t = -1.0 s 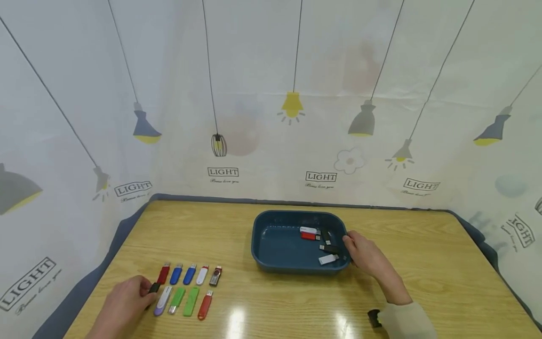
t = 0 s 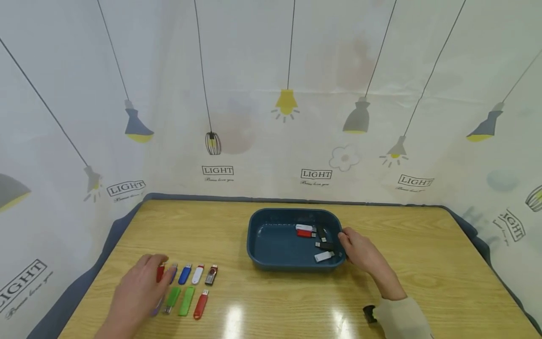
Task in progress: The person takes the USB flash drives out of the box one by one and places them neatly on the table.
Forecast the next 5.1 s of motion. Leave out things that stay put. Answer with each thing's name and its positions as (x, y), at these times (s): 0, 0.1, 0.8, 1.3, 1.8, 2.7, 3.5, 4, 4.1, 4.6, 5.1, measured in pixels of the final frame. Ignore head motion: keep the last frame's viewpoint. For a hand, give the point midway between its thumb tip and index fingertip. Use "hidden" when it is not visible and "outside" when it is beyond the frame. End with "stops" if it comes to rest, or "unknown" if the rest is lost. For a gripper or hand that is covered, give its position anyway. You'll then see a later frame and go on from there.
black USB drive: (327, 246) (327, 246) (327, 246) (327, 246) hidden hidden (309, 246) (309, 242) (312, 241) (336, 234) (358, 239)
left hand: (178, 262) (196, 253) (253, 226) stops
right hand: (336, 235) (336, 235) (336, 234) (337, 220) (315, 231) (312, 239) (307, 245) (306, 240) (308, 239) (329, 234) (350, 238)

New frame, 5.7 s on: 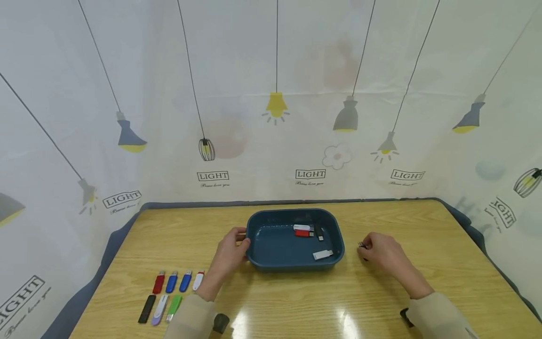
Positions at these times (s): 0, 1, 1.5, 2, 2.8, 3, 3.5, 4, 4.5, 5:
black USB drive: (363, 245) (368, 256) stops
white USB drive: (323, 254) (323, 254) (323, 254) (323, 254) (313, 245) (311, 244) (310, 243) (311, 240) (329, 232) (364, 233)
right hand: (358, 245) (363, 242) (330, 227) (310, 241) (305, 250) (306, 243) (310, 247) (312, 241) (327, 233) (359, 233)

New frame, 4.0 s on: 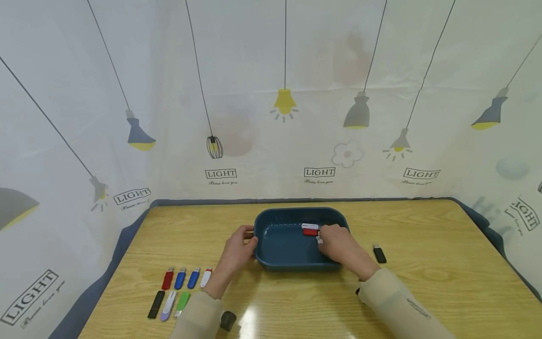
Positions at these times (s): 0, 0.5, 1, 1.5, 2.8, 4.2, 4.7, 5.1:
white USB drive: (320, 240) (339, 232) (375, 234) (390, 242) (390, 248) (393, 252) stops
right hand: (321, 240) (336, 232) (370, 233) (385, 242) (386, 245) (310, 236) (310, 240) (317, 238)

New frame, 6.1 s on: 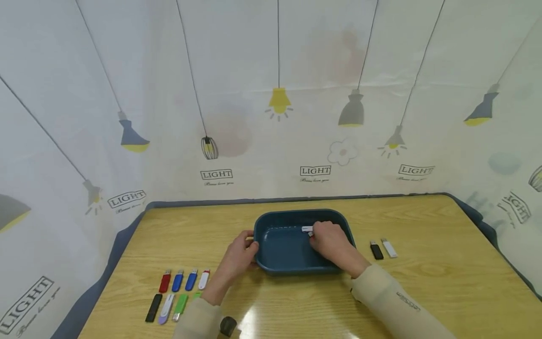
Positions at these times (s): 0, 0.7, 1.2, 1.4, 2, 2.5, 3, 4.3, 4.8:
red USB drive: hidden (363, 221) (396, 232) (400, 236) (400, 240) (402, 247) stops
right hand: (314, 236) (356, 223) (390, 232) (394, 236) (396, 243) (393, 232) (348, 214) (308, 236) (312, 237)

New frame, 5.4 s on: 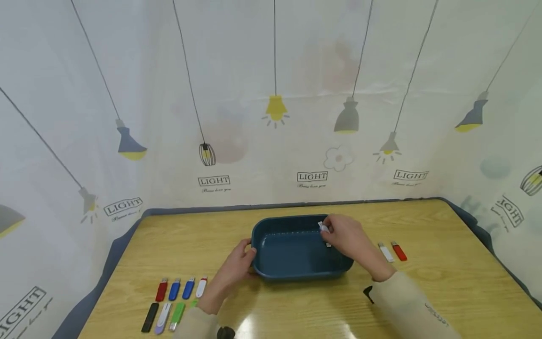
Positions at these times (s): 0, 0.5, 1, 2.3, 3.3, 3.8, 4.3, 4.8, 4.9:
white and purple USB drive: (324, 227) (370, 222) (400, 231) (412, 250) stops
right hand: (322, 228) (365, 223) (394, 231) unknown

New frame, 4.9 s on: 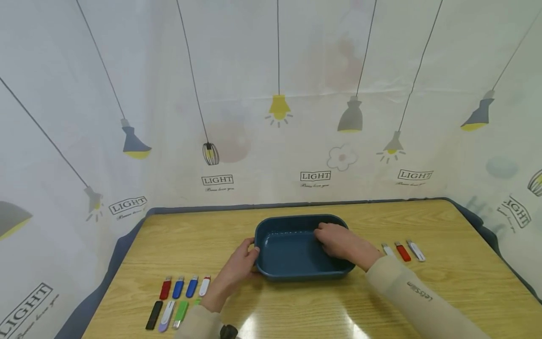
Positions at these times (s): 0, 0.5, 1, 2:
black swivel USB drive: (322, 239) (322, 237) (351, 222) (423, 231)
right hand: (316, 238) (315, 236) (342, 222) (408, 230)

